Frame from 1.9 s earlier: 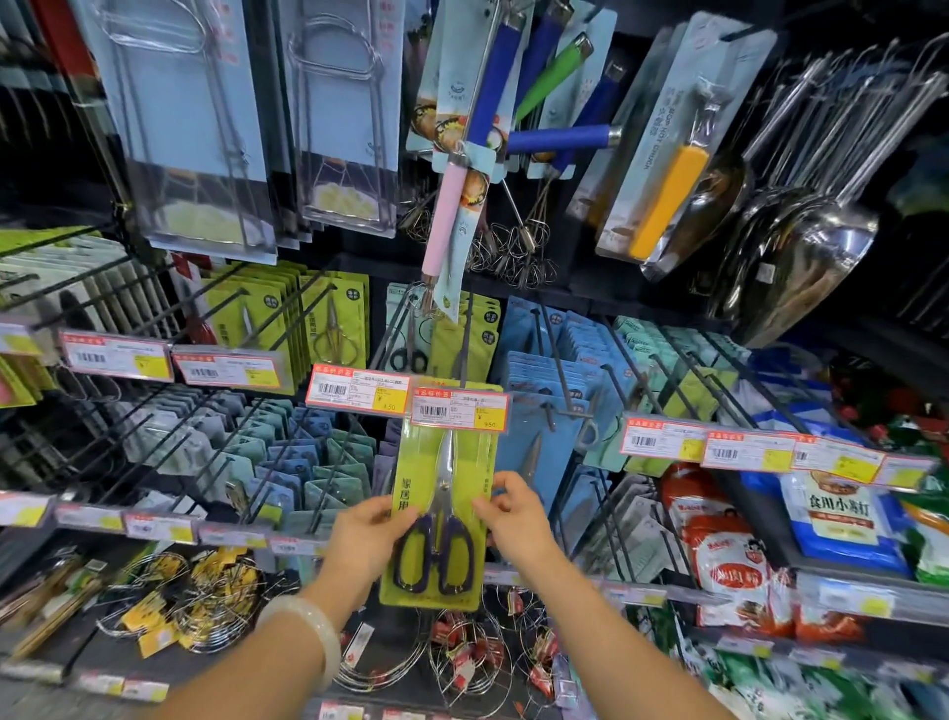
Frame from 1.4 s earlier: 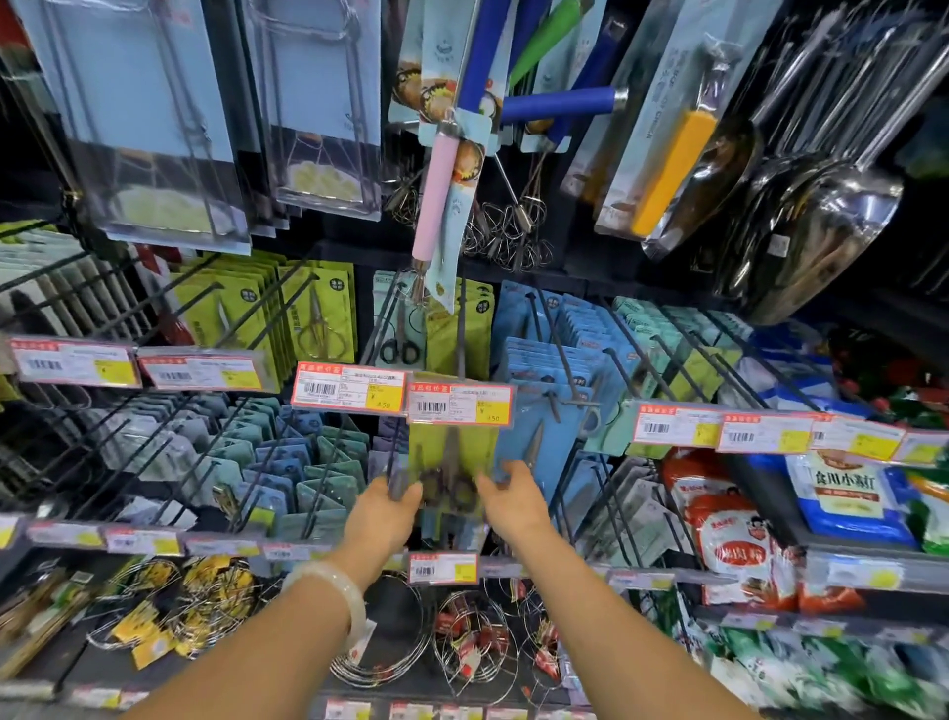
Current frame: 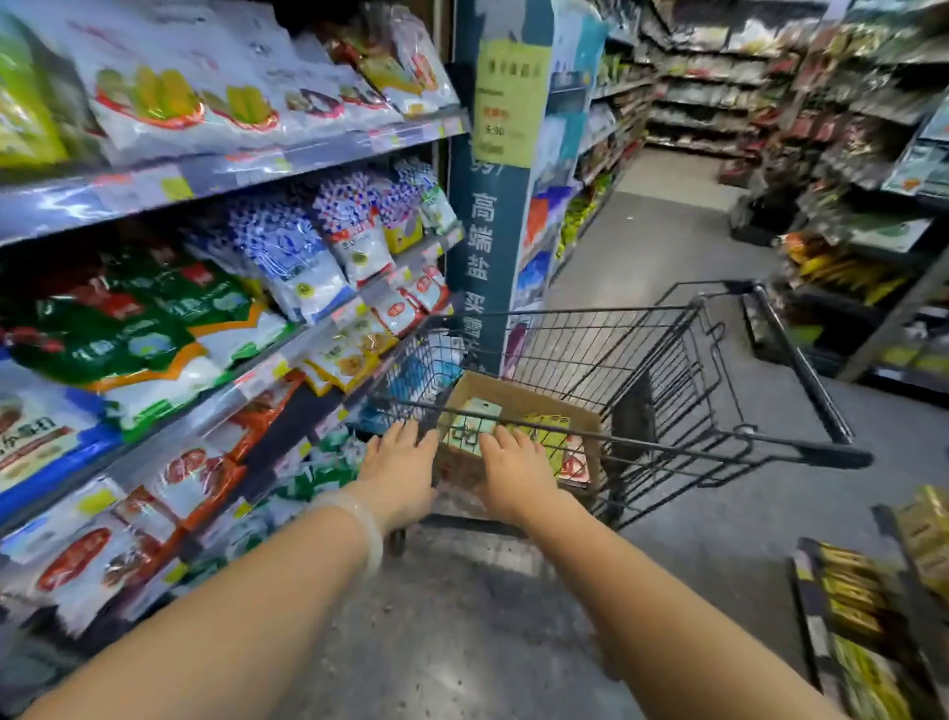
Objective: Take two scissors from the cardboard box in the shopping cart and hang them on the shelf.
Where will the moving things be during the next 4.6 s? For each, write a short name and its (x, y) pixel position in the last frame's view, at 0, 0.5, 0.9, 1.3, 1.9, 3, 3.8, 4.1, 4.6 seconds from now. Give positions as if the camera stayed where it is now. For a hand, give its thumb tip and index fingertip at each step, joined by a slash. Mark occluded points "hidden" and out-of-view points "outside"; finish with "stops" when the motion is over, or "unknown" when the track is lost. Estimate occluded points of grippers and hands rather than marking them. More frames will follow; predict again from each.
purple-handled scissors on yellow-green card: (522, 435) (522, 435) (522, 435) (509, 434) (502, 416) (492, 359) (275, 416) outside hidden
purple-handled scissors on yellow-green card: hidden (541, 467) (541, 467) (541, 467) (539, 462) (530, 388) (336, 388) (22, 649) hidden
left hand: (440, 481)/(433, 420) (493, 374)/(489, 349) (493, 400)/(487, 395) (497, 415)/(491, 415) (490, 408)/(494, 409) (484, 361)/(485, 357) (261, 426)/(259, 428) outside unknown
right hand: (478, 478)/(481, 428) (533, 380)/(544, 367) (525, 421)/(533, 423) (531, 434)/(538, 433) (526, 409)/(522, 414) (530, 376)/(536, 374) (362, 400)/(358, 383) (85, 661)/(60, 635) unknown

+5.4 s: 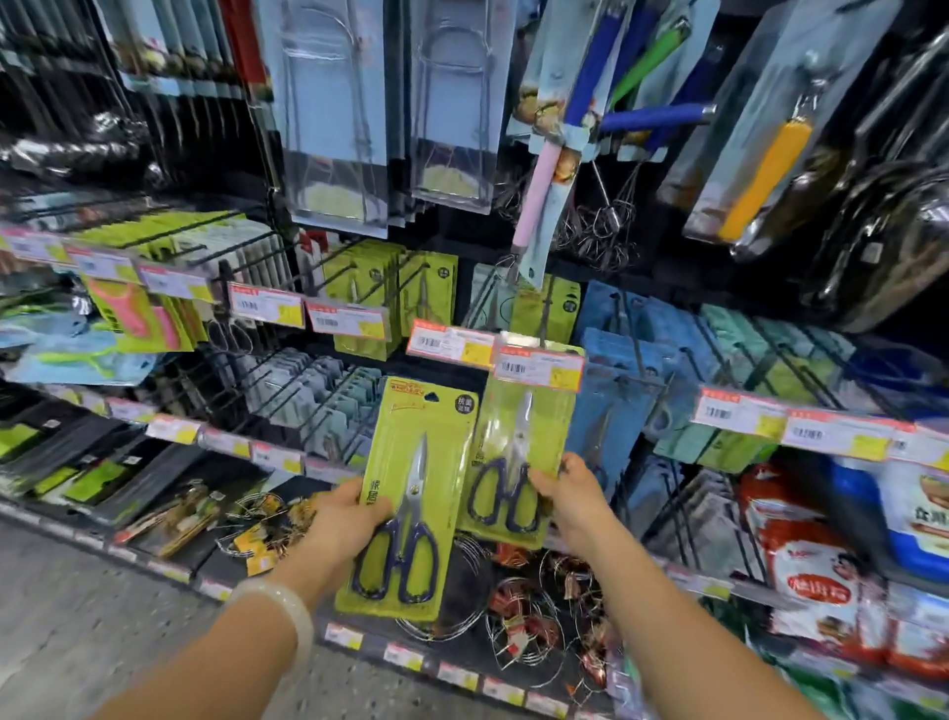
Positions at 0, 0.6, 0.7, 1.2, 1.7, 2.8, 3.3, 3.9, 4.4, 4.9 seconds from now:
purple-handled scissors on yellow-green card: (409, 499) (420, 482) (421, 482) (425, 483) (426, 482) (471, 486) (511, 451) (524, 411) (524, 411) hidden
purple-handled scissors on yellow-green card: (517, 445) (510, 439) (509, 439) (512, 439) (509, 438) (530, 312) (530, 312) hidden hidden hidden
left hand: (387, 504)/(391, 493) (401, 480)/(402, 472) (403, 479)/(404, 471) (406, 480)/(410, 469) (405, 481)/(408, 473) (453, 486)/(454, 476) (489, 446)/(488, 440) (509, 483)/(487, 447) (726, 631)/(756, 559) outside
right hand: (523, 474)/(530, 465) (518, 476)/(519, 462) (519, 477)/(519, 462) (518, 473)/(519, 459) (515, 475)/(516, 458) (494, 491)/(502, 487) (537, 446)/(539, 434) (557, 467)/(580, 466) (777, 679)/(837, 632) outside

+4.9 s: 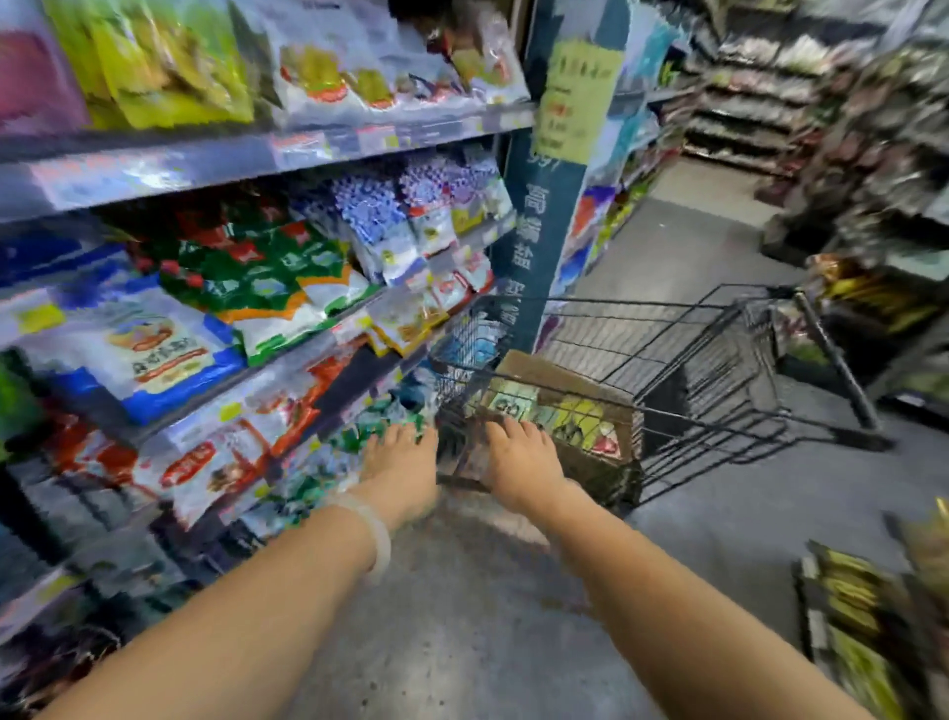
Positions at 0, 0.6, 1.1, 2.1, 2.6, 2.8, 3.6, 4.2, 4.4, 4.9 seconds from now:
purple-handled scissors on yellow-green card: (575, 422) (575, 422) (575, 422) (589, 407) (537, 394) (535, 395) (535, 336) (394, 327) (287, 405) outside
purple-handled scissors on yellow-green card: hidden hidden hidden (579, 385) (582, 419) (581, 423) (579, 333) (453, 309) (367, 362) outside
left hand: (434, 477)/(430, 419) (561, 362)/(561, 334) (562, 361)/(559, 347) (573, 388)/(556, 389) (546, 387)/(522, 392) (538, 388)/(517, 390) (536, 340)/(525, 341) (405, 349)/(402, 340) (308, 430)/(301, 419) outside
right hand: (486, 468)/(493, 422) (592, 374)/(604, 356) (600, 380)/(611, 379) (600, 408)/(607, 403) (585, 422)/(602, 430) (582, 431)/(598, 436) (587, 354)/(585, 347) (466, 323)/(462, 317) (386, 375)/(382, 362) outside

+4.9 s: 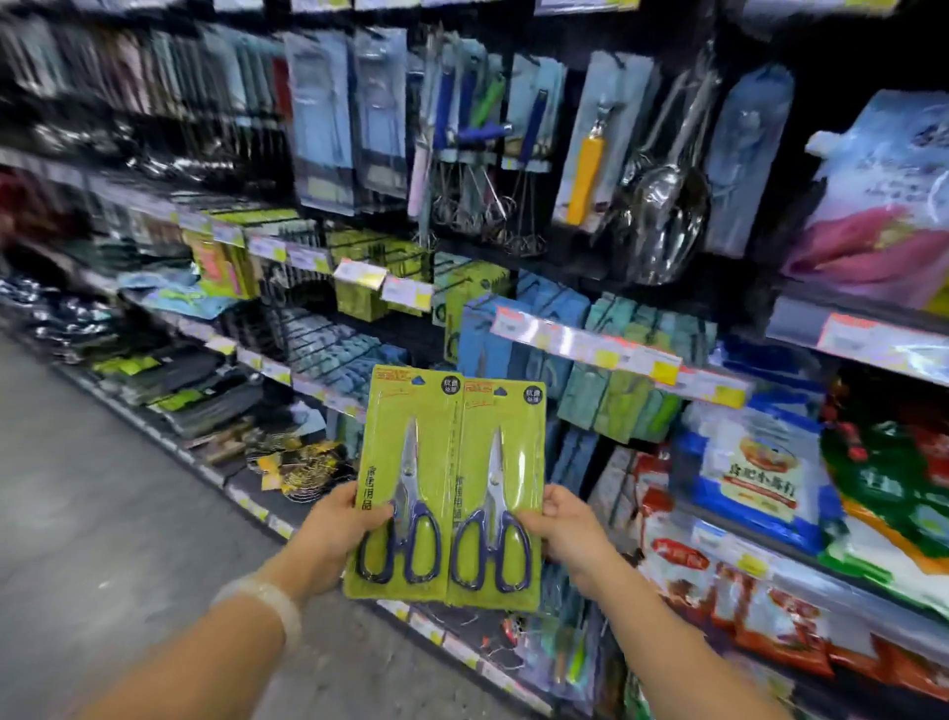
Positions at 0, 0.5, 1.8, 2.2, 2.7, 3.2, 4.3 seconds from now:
purple-handled scissors on yellow-green card: (405, 484) (328, 395) (335, 372) (365, 383) (403, 359) (413, 364) hidden
purple-handled scissors on yellow-green card: (497, 493) (399, 403) (417, 346) (425, 265) (425, 265) (425, 265) hidden
left hand: (391, 511)/(397, 500) (314, 405)/(317, 392) (309, 376)/(318, 369) (339, 388)/(349, 383) (379, 360)/(383, 355) (387, 366)/(391, 358) (640, 579)/(678, 540)
right hand: (511, 515)/(519, 502) (417, 415)/(421, 411) (430, 369)/(445, 380) (367, 384)/(369, 386) (412, 363)/(409, 363) (421, 367)/(429, 373) (678, 616)/(724, 600)

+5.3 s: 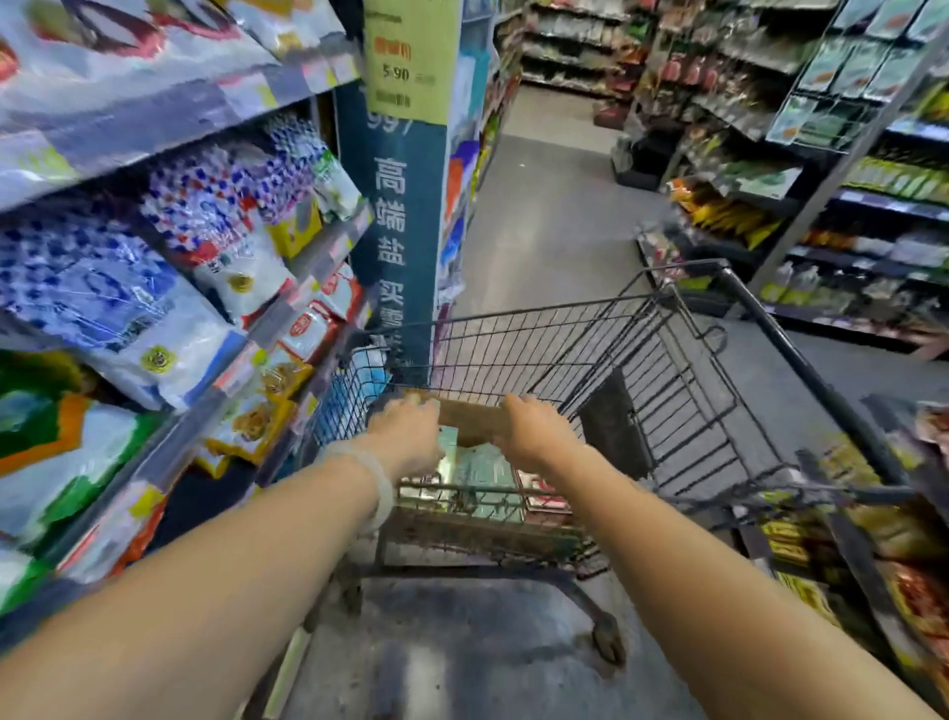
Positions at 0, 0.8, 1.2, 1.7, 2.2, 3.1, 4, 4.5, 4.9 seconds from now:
black-handled scissors on mint-green card: (434, 463) (434, 463) (434, 454) (440, 459) (450, 462) (432, 454) (401, 413) (220, 505) hidden
black-handled scissors on mint-green card: (485, 481) (485, 481) (485, 481) (485, 481) (485, 481) (480, 473) (446, 391) (293, 447) outside
left hand: (440, 449)/(432, 406) (434, 449)/(419, 439) (430, 452)/(416, 449) (431, 463)/(418, 456) (436, 464)/(416, 459) (433, 457)/(423, 454) (408, 418)/(378, 421) (249, 521)/(227, 521) unknown
right hand: (498, 436)/(502, 409) (455, 451)/(463, 453) (429, 462)/(449, 463) (431, 464)/(456, 465) (456, 464)/(464, 462) (469, 481)/(482, 483) (457, 405)/(461, 394) (318, 458)/(309, 451) outside

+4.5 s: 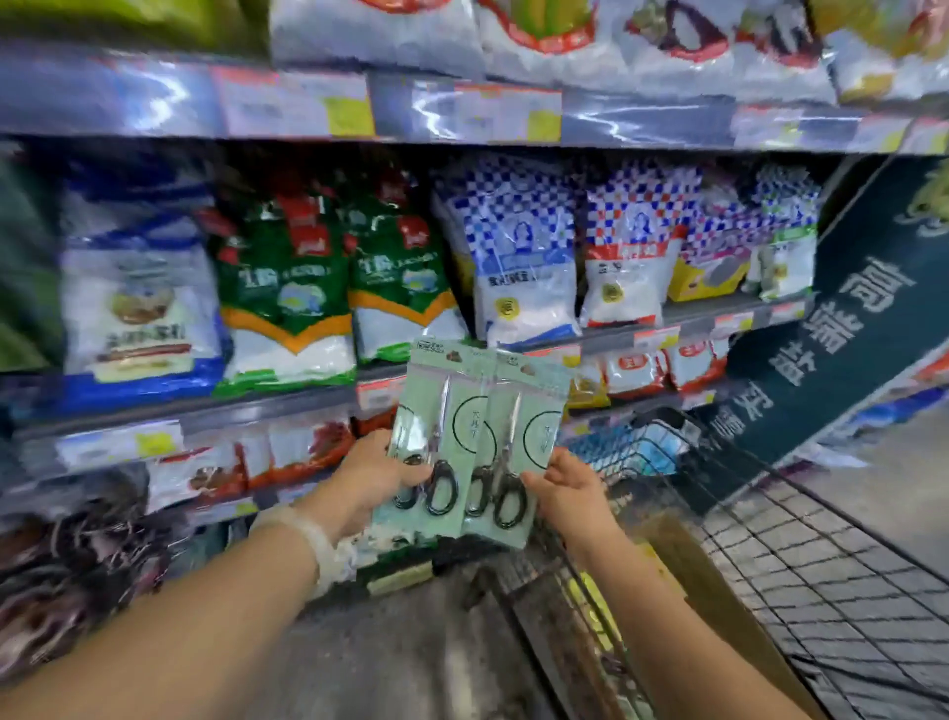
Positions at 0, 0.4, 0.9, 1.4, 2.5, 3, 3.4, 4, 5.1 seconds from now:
black-handled scissors on mint-green card: (434, 438) outside hidden hidden outside outside outside outside outside
black-handled scissors on mint-green card: (512, 450) outside outside outside outside outside outside outside hidden
left hand: (435, 469)/(427, 453) outside unknown
right hand: (521, 478)/(520, 465) outside outside outside outside outside outside outside outside

